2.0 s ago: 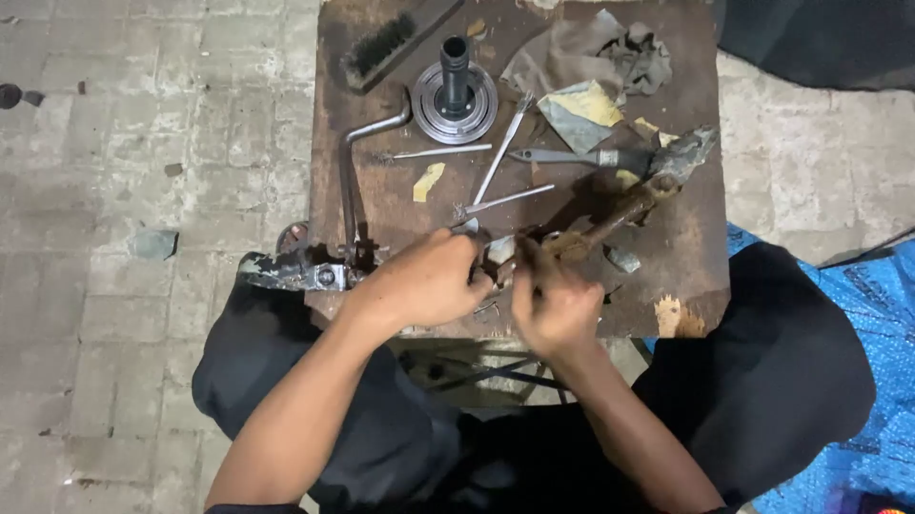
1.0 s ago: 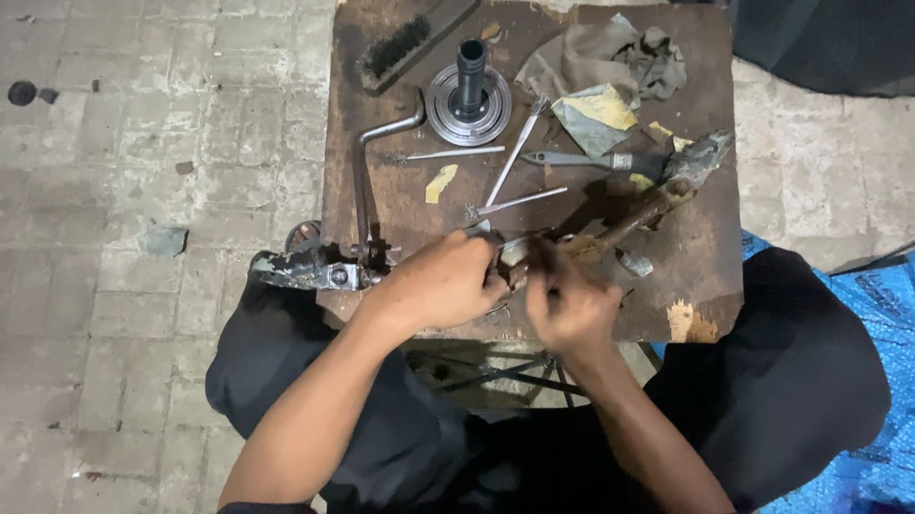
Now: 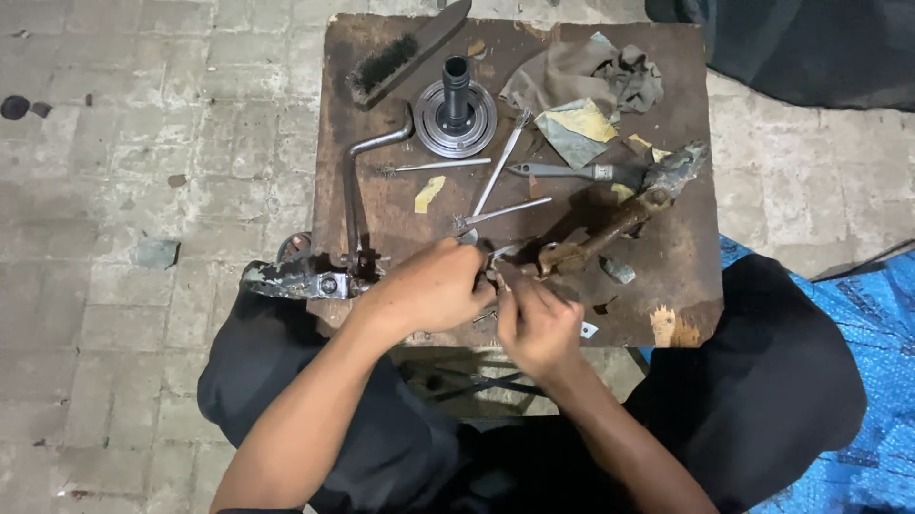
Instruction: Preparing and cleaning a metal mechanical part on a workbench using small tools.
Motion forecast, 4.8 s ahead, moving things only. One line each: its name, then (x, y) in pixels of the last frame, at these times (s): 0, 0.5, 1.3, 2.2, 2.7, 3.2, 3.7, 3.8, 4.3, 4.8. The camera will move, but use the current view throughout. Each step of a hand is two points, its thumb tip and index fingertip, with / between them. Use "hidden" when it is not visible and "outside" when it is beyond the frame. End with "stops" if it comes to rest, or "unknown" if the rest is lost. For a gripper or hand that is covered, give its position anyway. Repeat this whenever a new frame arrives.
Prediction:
long rusty metal shaft assembly: (503, 281) (503, 276) (509, 272) (505, 275) (506, 276) (510, 274) (511, 274) (508, 271) (516, 270) (516, 265)
left hand: (483, 281)/(464, 293) (478, 280)/(466, 284) (484, 286)/(466, 287) (481, 287)/(462, 292) (481, 282)/(464, 293) (483, 284)/(467, 293) (485, 283)/(466, 294) (484, 283)/(464, 294) (497, 274)/(492, 269) (515, 299)/(520, 277)
right hand: (506, 284)/(503, 287) (519, 267)/(513, 258) (532, 268)/(521, 263) (522, 267)/(510, 264) (523, 272)/(508, 262) (535, 273)/(532, 259) (529, 278)/(528, 283) (513, 296)/(509, 306) (587, 266)/(587, 267) (574, 266)/(571, 266)

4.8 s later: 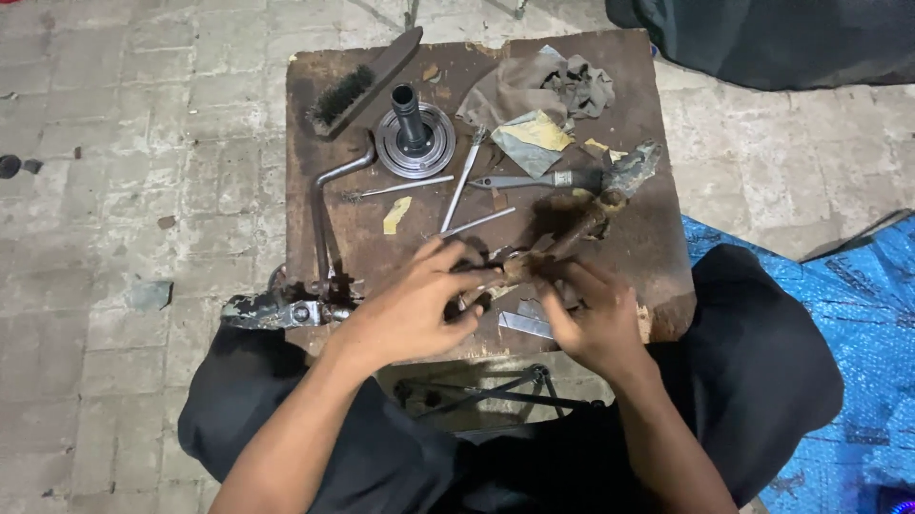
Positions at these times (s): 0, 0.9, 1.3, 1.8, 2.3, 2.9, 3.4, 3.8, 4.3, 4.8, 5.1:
long rusty metal shaft assembly: (483, 280) (479, 286) (481, 284) (487, 283) (479, 290) (479, 290) (479, 290) (471, 291) (474, 294) stops
long thin silver wire brush: (462, 181) (462, 181) (462, 181) (462, 181) (462, 181) (488, 176) (560, 299) (533, 354) (550, 392) (522, 384) (535, 384)
short thin silver wire brush: (473, 223) (473, 223) (473, 223) (473, 223) (471, 232) (455, 238) (435, 225) (442, 239) stops
left hand: (478, 315)/(484, 292) (465, 310)/(467, 295) (464, 306)/(467, 295) (466, 317)/(466, 301) (445, 254)/(438, 240) (434, 250)/(435, 227) (439, 241)/(422, 218) (460, 275)/(458, 272) (454, 289)/(458, 279) (461, 295)/(458, 287) (460, 293)/(459, 282)
right hand: (537, 277)/(533, 277) (501, 275)/(496, 276) (501, 268)/(498, 267) (554, 259)/(551, 257) (508, 213)/(511, 202) (499, 167)/(502, 174) (549, 267)/(537, 276) (519, 327)/(511, 327) (517, 370)/(518, 354) (497, 366)/(485, 367) (493, 359)/(493, 340)

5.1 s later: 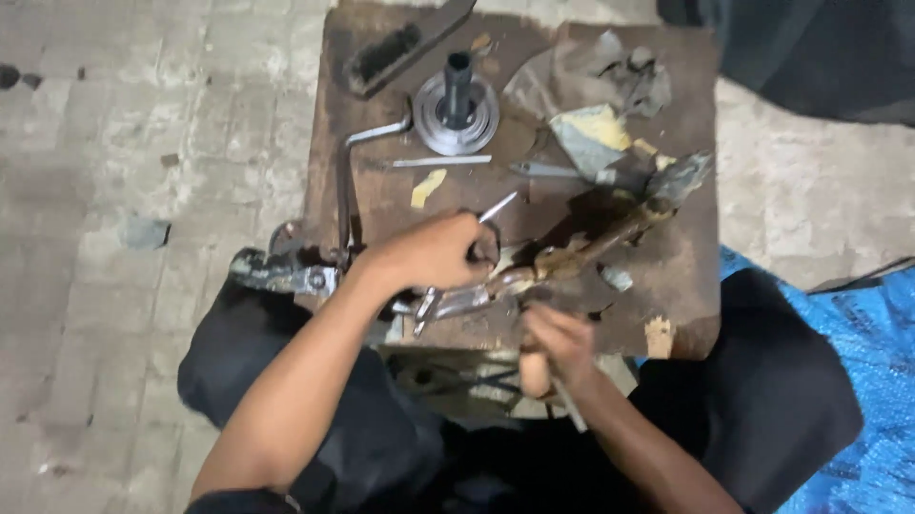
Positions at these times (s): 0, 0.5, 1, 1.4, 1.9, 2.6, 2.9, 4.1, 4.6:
long thin silver wire brush: (555, 376) (543, 370) (526, 362) (573, 357) (534, 322) (536, 335) (555, 340) (540, 348) (562, 341)
left hand: (492, 271)/(489, 260) (487, 269)/(487, 262) (487, 263)/(490, 257) (481, 255)/(486, 252) (443, 305)/(449, 286) (453, 297)/(439, 303) stops
right hand: (510, 343)/(513, 324) (514, 343)/(499, 340) (500, 353)/(491, 311) (525, 338)/(526, 345) (505, 310)/(503, 334) (512, 325)/(520, 346) (524, 349)/(516, 346) (507, 333)/(501, 332) (516, 329)/(522, 315)

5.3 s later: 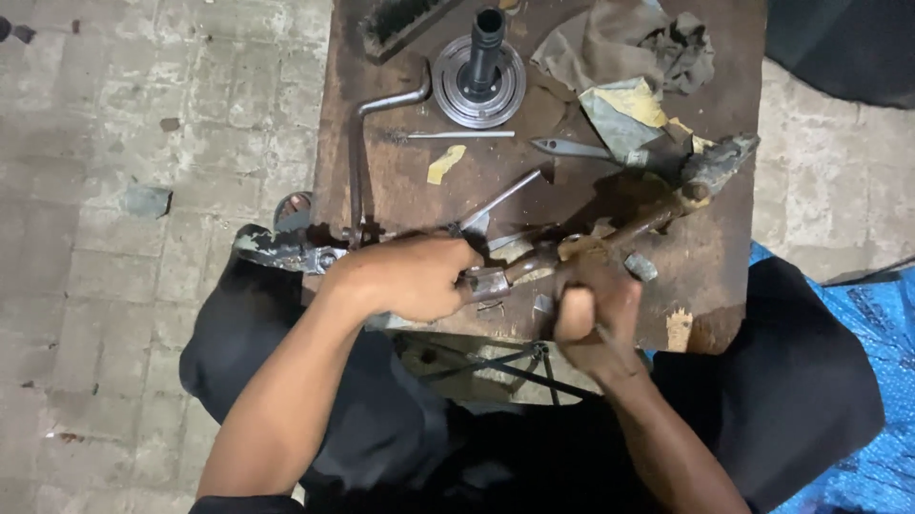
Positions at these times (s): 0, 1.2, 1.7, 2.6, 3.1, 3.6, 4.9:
long thin silver wire brush: (598, 328) (615, 344) (581, 319) (589, 328) (599, 336) (669, 331) (644, 242)
flat steel blade: hidden (558, 302) (558, 302) (558, 302) (558, 302) (558, 302) (587, 321)
left hand: (471, 287)/(456, 292) (467, 288)/(448, 297) (473, 293)/(452, 300) (449, 294)/(451, 301) (454, 295)/(456, 298) (467, 293)/(453, 294) (505, 276)/(512, 263)
right hand: (575, 288)/(554, 297) (595, 293)/(575, 313) (553, 285)/(559, 310) (545, 322)/(560, 307) (573, 338)/(566, 315) (637, 293)/(627, 302) (575, 333)/(582, 340)

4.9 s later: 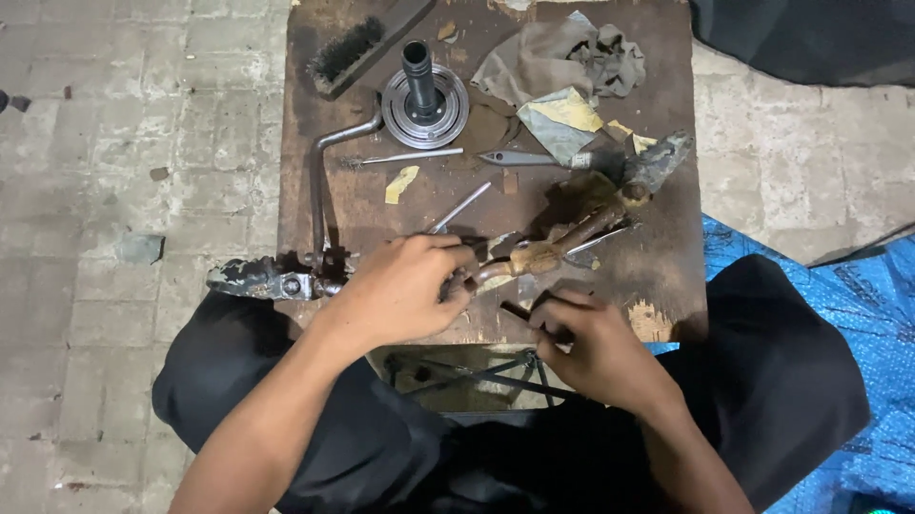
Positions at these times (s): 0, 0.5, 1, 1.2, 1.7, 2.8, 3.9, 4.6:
flat steel blade: (526, 316) (502, 300) (515, 289) (509, 289) (497, 292) (523, 285) (498, 294) (525, 283)
left hand: (458, 284)/(468, 271) (452, 293)/(451, 275) (454, 291)/(441, 285) (453, 291)/(439, 288) (448, 292)/(433, 293) stops
right hand: (538, 332)/(543, 339) (486, 315)/(481, 299) (494, 307)/(494, 282) (488, 308)/(486, 294) (476, 315)/(473, 304) (514, 288)/(504, 277) (484, 304)/(468, 287) (523, 291)/(508, 281)

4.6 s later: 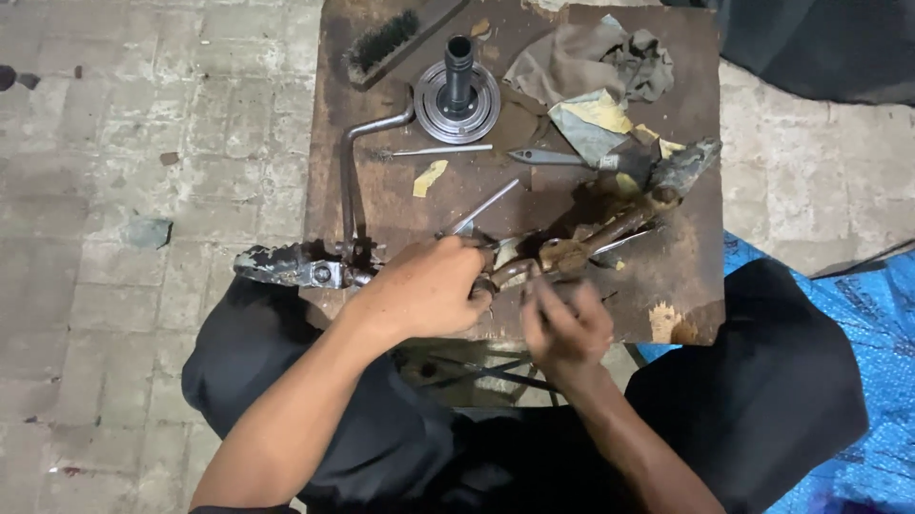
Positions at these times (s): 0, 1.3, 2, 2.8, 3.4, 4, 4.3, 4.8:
short thin silver wire brush: (482, 208) (482, 208) (482, 208) (482, 208) (482, 208) (482, 208) (482, 208) (488, 190)
flat steel blade: (558, 278) (641, 235) hidden hidden hidden hidden hidden (522, 199)
left hand: (481, 289)/(460, 289) (484, 211)/(473, 215) (453, 223)/(430, 227) (454, 224)/(441, 224) (452, 226)/(444, 213) (445, 230)/(447, 195) (443, 230)/(447, 194) (477, 203)/(475, 179)
right hand: (544, 289)/(532, 278) (644, 241)/(639, 235) (537, 216)/(529, 198) (552, 209)/(538, 209) (536, 210)/(522, 200) (538, 204)/(534, 214) (554, 214)/(543, 221) (551, 216)/(539, 207)

